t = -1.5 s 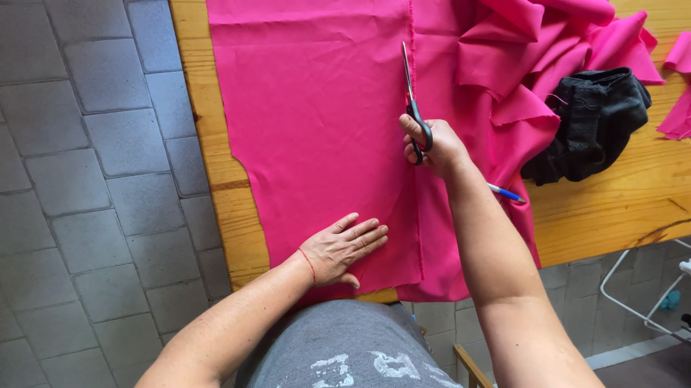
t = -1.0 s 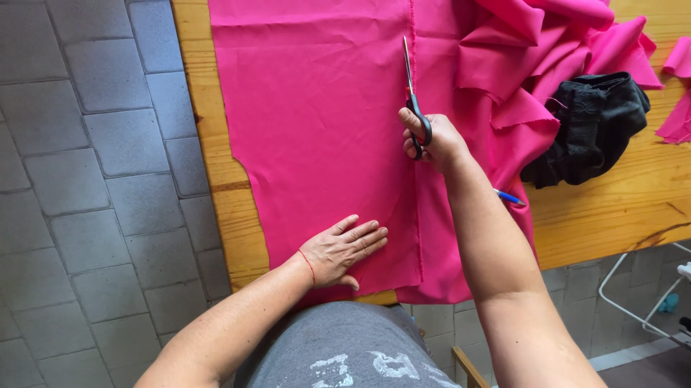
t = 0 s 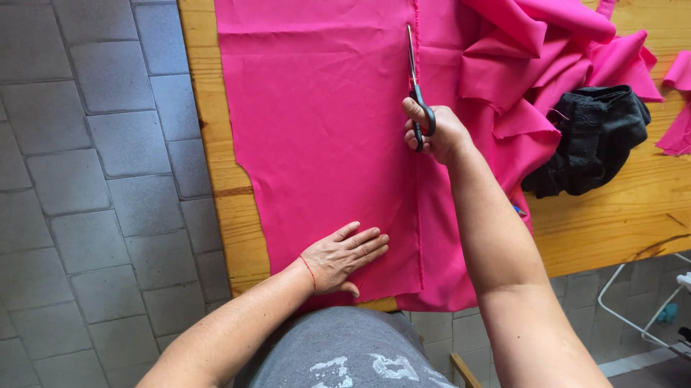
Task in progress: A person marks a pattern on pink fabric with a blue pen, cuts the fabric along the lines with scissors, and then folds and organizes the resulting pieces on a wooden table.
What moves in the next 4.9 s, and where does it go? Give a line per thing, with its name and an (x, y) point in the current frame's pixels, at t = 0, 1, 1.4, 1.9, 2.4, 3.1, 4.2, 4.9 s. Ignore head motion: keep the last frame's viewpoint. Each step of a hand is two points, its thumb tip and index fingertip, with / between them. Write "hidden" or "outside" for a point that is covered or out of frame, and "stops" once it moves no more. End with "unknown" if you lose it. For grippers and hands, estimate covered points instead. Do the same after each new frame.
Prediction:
black and red scissors: (416, 91) (413, 76) (414, 73) (415, 64) (413, 55) (412, 46) (414, 29) (411, 20)
right hand: (403, 95)/(407, 125) (399, 81)/(405, 112) (401, 79)/(409, 109) (401, 70)/(409, 101) (398, 60)/(405, 93) (396, 53)/(405, 86) (399, 35)/(408, 69) (396, 28)/(406, 60)

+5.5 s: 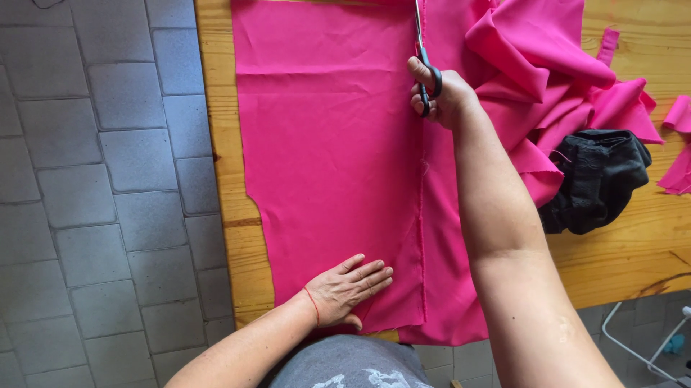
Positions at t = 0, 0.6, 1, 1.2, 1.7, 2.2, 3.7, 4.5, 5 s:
black and red scissors: (421, 55) (421, 80) (447, 219) (456, 236) (452, 230) (447, 226) stops
shaped pink fabric panel: (331, 180) (331, 180) (331, 180) (331, 180) (331, 180) (331, 180) (331, 180) (335, 157) (337, 163)
left hand: (359, 333)/(391, 280) (361, 335)/(391, 280) (363, 340)/(392, 270) (327, 273)/(317, 229) (231, 253)/(218, 226) (31, 240)/(20, 207) (259, 6)/outside (267, 4)/outside (273, 19)/(271, 1)
right hand: (409, 57)/(414, 88) (412, 92)/(421, 116) (431, 253)/(443, 247) (443, 268)/(465, 265) (450, 256)/(469, 249) (342, 306)/(372, 317) (308, 303)/(319, 337) (286, 287)/(303, 299) (288, 256)/(310, 261)

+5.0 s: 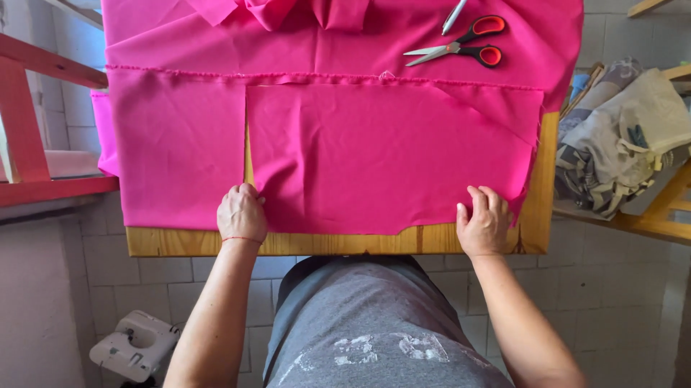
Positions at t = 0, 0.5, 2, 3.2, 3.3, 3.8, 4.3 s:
black and red scissors: (456, 47) (456, 47) (456, 47) (456, 47) (456, 47) (453, 43) (458, 32)
blue and white pen: (455, 15) (455, 15) (455, 15) (455, 15) (455, 15) (505, 1) hidden
shaped pink fabric panel: (383, 157) (367, 187) (343, 189) outside outside outside outside
crumpled pink fabric piece: (286, 11) (286, 11) (286, 11) (286, 11) (286, 11) outside outside
left hand: (264, 200)/(252, 201) (241, 230)/(230, 227) (221, 199)/(211, 210) outside outside outside outside
right hand: (460, 207)/(469, 189) (452, 225)/(462, 210) (467, 203)/(479, 197) unknown

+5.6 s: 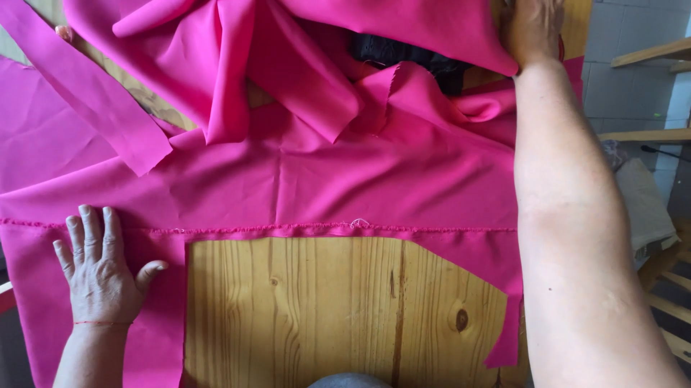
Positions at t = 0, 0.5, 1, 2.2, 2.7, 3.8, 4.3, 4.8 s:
large pink fabric sheet: (248, 194) (247, 195) (273, 191) (346, 239) (332, 246) (326, 253) (326, 257) (318, 268)
left hand: (166, 265)/(105, 211) (168, 266)/(104, 219) (259, 295)/(212, 248) (306, 364)/(279, 324) (241, 351)/(190, 322) outside (36, 367)/(36, 359) (10, 386)/(2, 387)

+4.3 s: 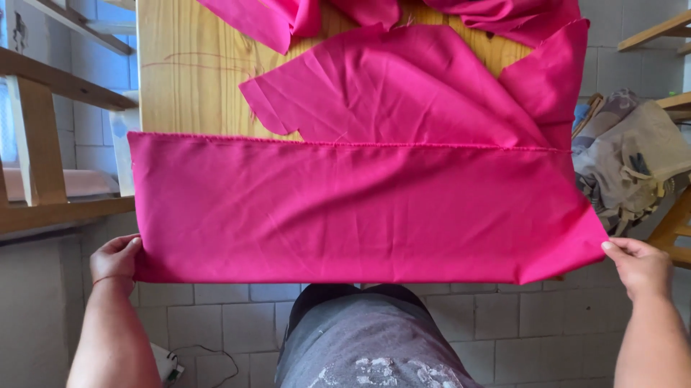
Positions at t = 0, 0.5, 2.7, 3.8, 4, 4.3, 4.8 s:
large pink fabric sheet: (373, 178) (370, 178) (337, 178) (307, 145) (301, 148) (305, 147) (339, 161)
left hand: (140, 236)/(139, 232) (124, 239)/(117, 240) (141, 173)/(116, 178) (151, 190)/(131, 165) (167, 190)/(144, 157) (190, 188)/(155, 166) (308, 216)/(309, 187)
right hand: (604, 241)/(608, 236) (622, 230)/(629, 230) (492, 206)/(502, 201) (486, 204)/(510, 174) (484, 204)/(493, 182) (478, 173)/(490, 144) (402, 225)/(405, 193)

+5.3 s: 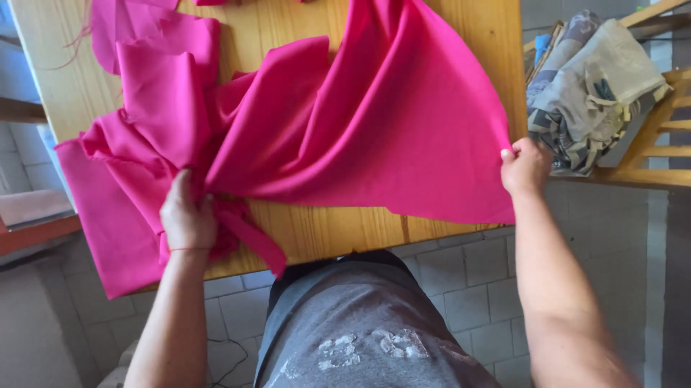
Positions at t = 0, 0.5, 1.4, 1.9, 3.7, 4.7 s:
large pink fabric sheet: (275, 151) (295, 138) (312, 140) (332, 134) (281, 157) (284, 145)
left hand: (211, 195)/(187, 167) (171, 208)/(153, 179) (306, 67)/(308, 55) outside (407, 26)/(371, 31) (413, 200)/(418, 160)
right hand: (501, 149)/(512, 147) (589, 184)/(588, 180) (428, 40)/(446, 19) (391, 61)/(388, 57) unknown

